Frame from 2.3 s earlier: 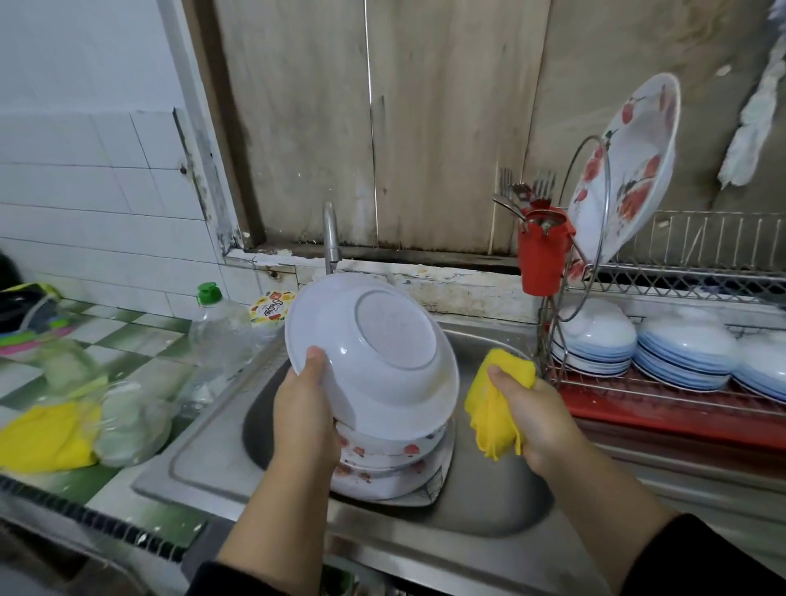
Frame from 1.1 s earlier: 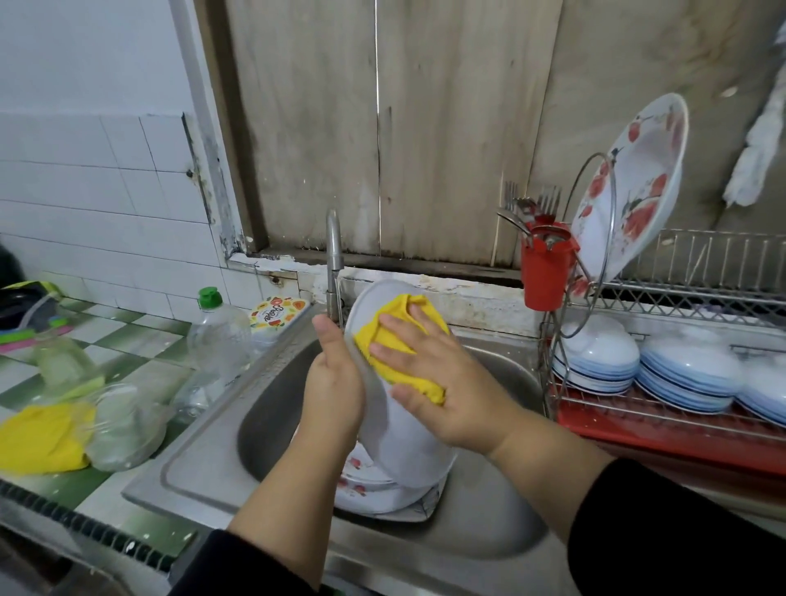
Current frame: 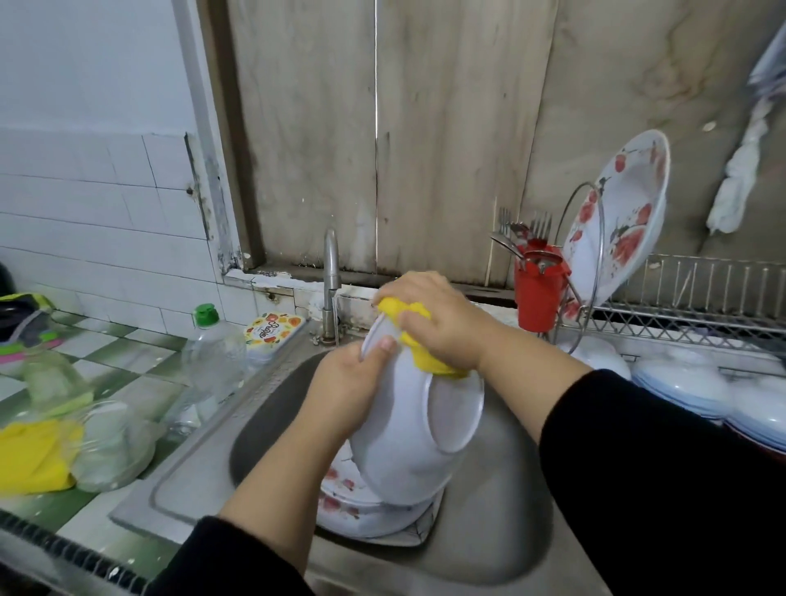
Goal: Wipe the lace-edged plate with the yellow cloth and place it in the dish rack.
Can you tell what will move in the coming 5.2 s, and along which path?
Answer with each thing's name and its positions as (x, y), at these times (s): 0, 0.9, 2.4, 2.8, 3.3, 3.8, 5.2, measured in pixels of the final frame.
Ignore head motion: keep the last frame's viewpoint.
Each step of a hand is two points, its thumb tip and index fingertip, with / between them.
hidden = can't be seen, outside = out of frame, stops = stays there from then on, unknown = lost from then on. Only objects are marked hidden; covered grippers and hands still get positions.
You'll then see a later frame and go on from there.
yellow cloth: (418, 339) (503, 388) (434, 410) (430, 434) (479, 517) (588, 498) (556, 206)
white rose-patterned deep plate: (411, 412) (419, 352) (411, 353) (418, 347) (497, 380) (770, 436) (691, 201)
left hand: (384, 325)/(391, 364) (368, 289)/(377, 299) (403, 378)/(440, 383) (375, 411)/(399, 419) (456, 404)/(491, 397) (550, 396)/(596, 392) (541, 144)/(549, 161)
right hand: (398, 308)/(375, 296) (487, 340)/(475, 347) (445, 332)/(400, 336) (475, 354)/(416, 342) (594, 443)/(495, 373) outside/(743, 440) (687, 199)/(693, 202)

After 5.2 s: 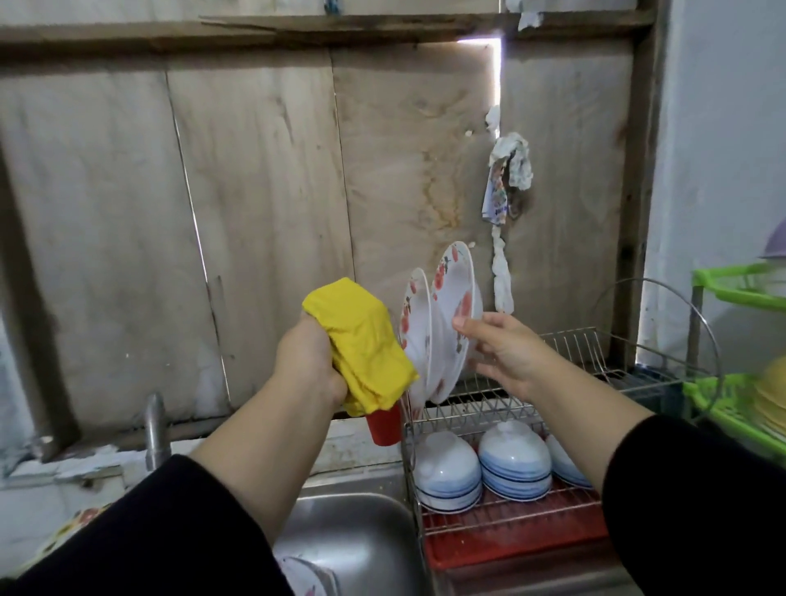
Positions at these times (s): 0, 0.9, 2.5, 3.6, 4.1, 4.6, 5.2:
yellow cloth: (359, 344) (374, 348) outside outside outside outside (286, 592)
white rose-patterned deep plate: (453, 322) (447, 341) (445, 357) stops
white rose-patterned deep plate: (298, 579) hidden outside outside outside outside (214, 583)
left hand: (330, 299)/(346, 307) (331, 308)/(353, 315) outside outside outside (209, 546)/(221, 534) (213, 511)/(237, 503)
right hand: (446, 325)/(458, 319) (438, 356)/(473, 333) outside outside outside outside/(271, 586) (284, 587)/(287, 554)

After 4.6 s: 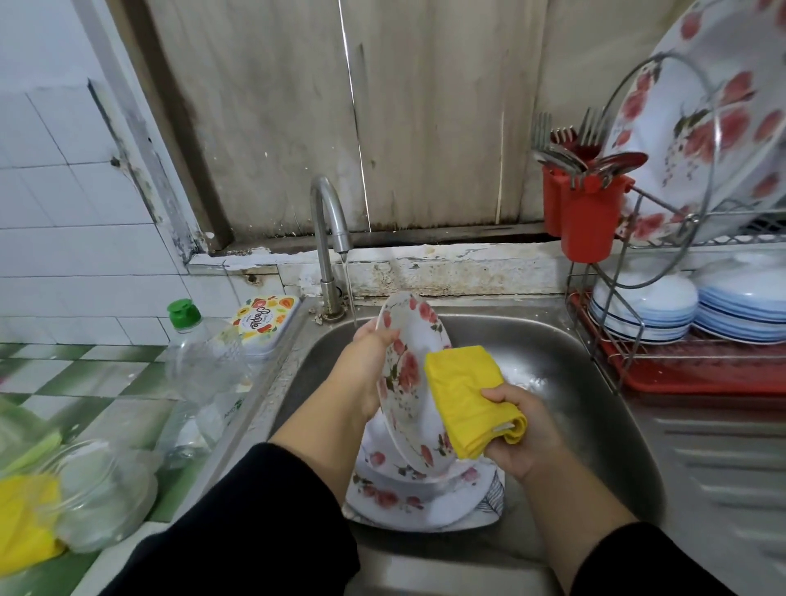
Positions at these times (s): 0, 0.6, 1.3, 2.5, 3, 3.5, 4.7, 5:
yellow cloth: (469, 397) (477, 381) (423, 386) (493, 366) (543, 402) (540, 330) (532, 342) (547, 353)
white rose-patterned deep plate: (414, 383) (424, 358) (436, 329) (565, 365) (508, 321) (510, 273) (502, 292) (511, 312)
left hand: (394, 332)/(397, 327) (407, 299)/(421, 298) (357, 278)/(406, 288) (461, 287)/(514, 303) (404, 261)/(463, 271) (472, 247)/(498, 259) (438, 264)/(484, 271) (421, 269)/(466, 272)
right hand: (477, 392)/(462, 374) (479, 376)/(470, 351) (440, 396)/(402, 365) (499, 368)/(480, 343) (583, 474)/(484, 363) (579, 348)/(505, 311) (569, 383)/(506, 330) (605, 386)/(530, 354)

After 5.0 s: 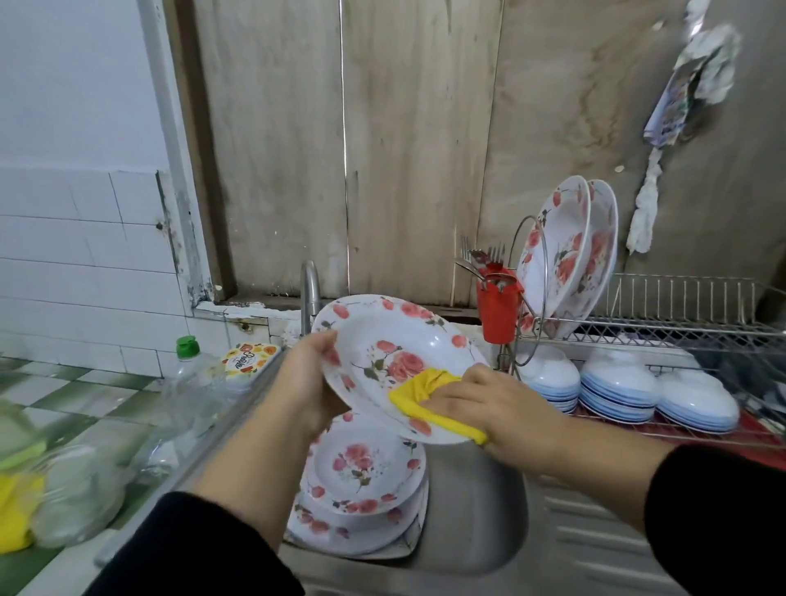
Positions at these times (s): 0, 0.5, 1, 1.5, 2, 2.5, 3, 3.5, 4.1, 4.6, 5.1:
yellow cloth: (430, 399) (410, 398) (489, 442) (427, 388) (410, 368) (339, 357) (436, 375) (375, 358) (437, 365) (448, 391) (461, 421)
white rose-patterned deep plate: (400, 366) (407, 358) (423, 394) (358, 413) (381, 423) (380, 416) (359, 373) (390, 394) (353, 345) (373, 354) (407, 359)
left hand: (349, 333)/(374, 338) (371, 361)/(387, 372) (343, 394)/(364, 397) (294, 378)/(295, 377) (327, 372)/(333, 380) (280, 334)/(321, 350) (287, 334)/(313, 339) (299, 328)/(333, 324) (294, 308)/(303, 331) (305, 291)/(309, 320) (354, 332)/(385, 350)
right hand: (467, 427)/(417, 397) (423, 418)/(387, 374) (470, 378)/(445, 377) (412, 372)/(414, 351) (396, 350)/(393, 325) (339, 375)/(322, 348) (434, 339)/(428, 309) (360, 364)/(333, 324) (421, 322)/(406, 336) unknown

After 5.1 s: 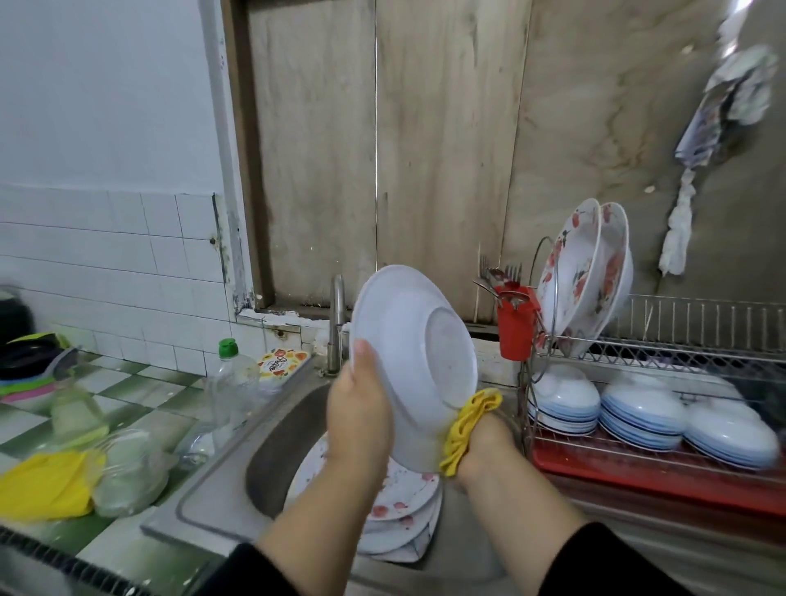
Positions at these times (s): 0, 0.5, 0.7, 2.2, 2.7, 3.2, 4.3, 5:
yellow cloth: (467, 430) (479, 429) (491, 448) (470, 450) (551, 345) (594, 277) (555, 274) (555, 327)
white rose-patterned deep plate: (414, 366) (454, 371) (449, 387) (507, 383) outside outside (642, 276) (647, 272)
left hand: (362, 338)/(390, 356) (466, 437)/(471, 392) (450, 458)/(472, 392) (423, 392)/(444, 379) (511, 292)/(527, 278) (570, 224)/(571, 233) (539, 227)/(520, 238) (507, 259)/(520, 267)
right hand: (463, 405)/(449, 392) (455, 382)/(416, 393) (483, 373)/(435, 372) (535, 461)/(514, 408) outside outside (614, 297)/(641, 284) (576, 297)/(559, 298)

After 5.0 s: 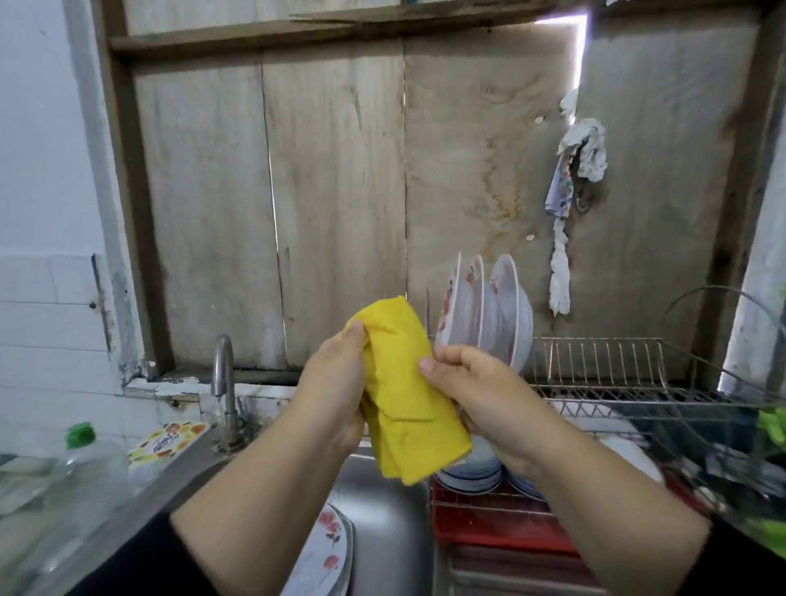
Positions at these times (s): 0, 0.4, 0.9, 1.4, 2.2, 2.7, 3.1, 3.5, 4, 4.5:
yellow cloth: (405, 391) (320, 465) (280, 519) (286, 538) (296, 528) (305, 520) (315, 518) (273, 506) (262, 545) (252, 542)
white rose-patterned deep plate: (313, 553) (313, 553) (307, 568) (300, 581) (302, 555) (300, 533) (302, 529) (339, 537) (325, 499) (329, 489)
left hand: (356, 320)/(376, 327) (264, 393)/(316, 405) unknown
right hand: (410, 361)/(408, 359) (316, 434)/(301, 423) (287, 502)/(280, 500) (287, 521)/(285, 524) (301, 512)/(289, 515) (313, 503)/(301, 506) (316, 501)/(315, 501) (250, 526)/(282, 481) (264, 537)/(261, 540) (247, 530)/(246, 527)

